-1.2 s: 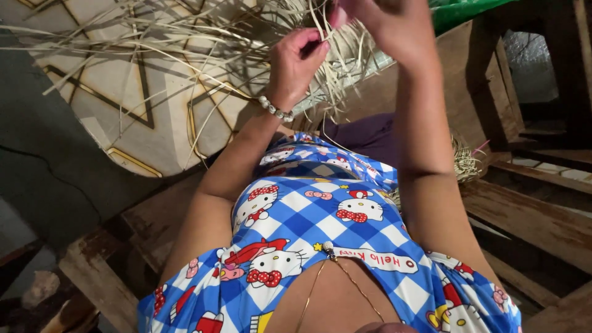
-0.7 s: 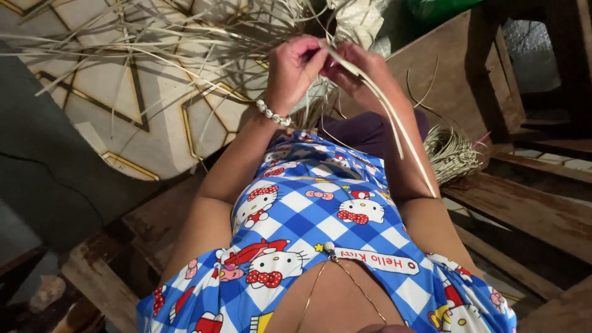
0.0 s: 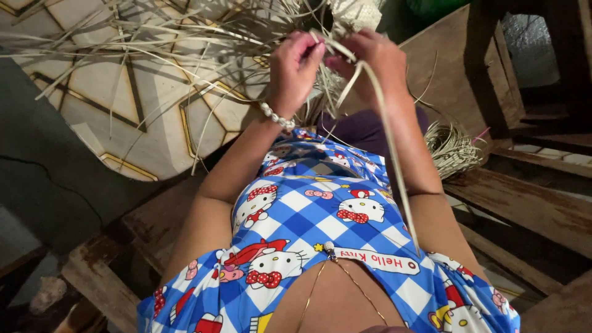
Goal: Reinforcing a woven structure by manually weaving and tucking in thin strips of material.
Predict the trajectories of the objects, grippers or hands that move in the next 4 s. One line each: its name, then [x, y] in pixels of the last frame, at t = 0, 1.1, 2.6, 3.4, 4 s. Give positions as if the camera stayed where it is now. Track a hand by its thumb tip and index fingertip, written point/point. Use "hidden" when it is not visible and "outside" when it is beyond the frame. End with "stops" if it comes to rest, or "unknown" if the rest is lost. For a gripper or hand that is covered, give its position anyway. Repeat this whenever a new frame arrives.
woven straw basket with long loose strands: [352, 20] [344, 43] [354, 59] [370, 82] [385, 92]
left hand: [322, 46]/[324, 44] [342, 75]/[342, 77] [346, 91]/[340, 90] [342, 96]/[337, 91] [374, 85]/[375, 88]
right hand: [328, 60]/[339, 51] [412, 31]/[412, 32] [375, 68]/[358, 63] [403, 98]/[412, 59] [428, 93]/[424, 86]

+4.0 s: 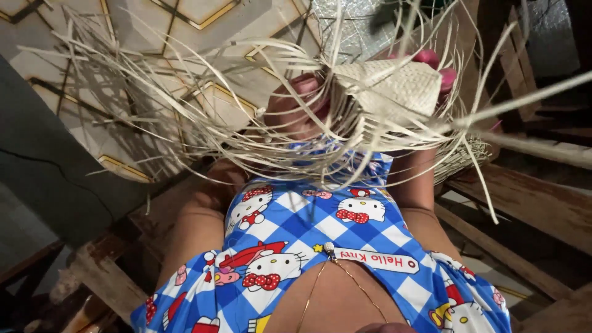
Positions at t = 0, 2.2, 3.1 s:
woven straw basket with long loose strands: [384, 93] outside [325, 3]
left hand: [370, 86]/[371, 89] [294, 34]/[292, 32] [307, 6]/outside
right hand: [430, 92]/[426, 84] [170, 16]/[156, 32] outside

